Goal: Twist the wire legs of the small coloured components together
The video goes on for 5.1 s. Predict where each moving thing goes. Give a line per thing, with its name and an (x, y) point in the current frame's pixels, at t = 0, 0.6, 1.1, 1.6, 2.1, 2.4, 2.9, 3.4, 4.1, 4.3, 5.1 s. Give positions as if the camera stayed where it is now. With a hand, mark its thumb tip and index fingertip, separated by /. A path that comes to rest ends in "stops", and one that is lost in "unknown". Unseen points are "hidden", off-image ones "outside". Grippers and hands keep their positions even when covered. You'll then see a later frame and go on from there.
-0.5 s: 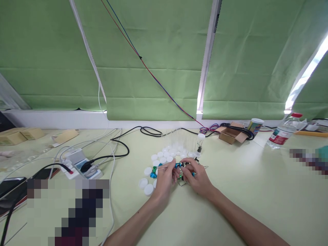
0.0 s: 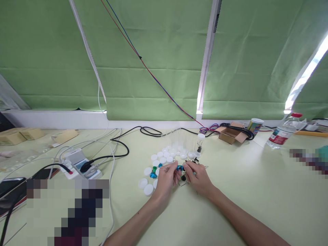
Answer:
right hand: (185, 165)/(187, 175) (184, 166)/(181, 168) (183, 166)/(183, 176) (184, 167)/(187, 182) (182, 170)/(180, 166) (183, 169)/(180, 167) (183, 168)/(184, 175) (184, 165)/(187, 179) (184, 165)/(188, 179) (184, 165)/(187, 179) (185, 165)/(185, 180)

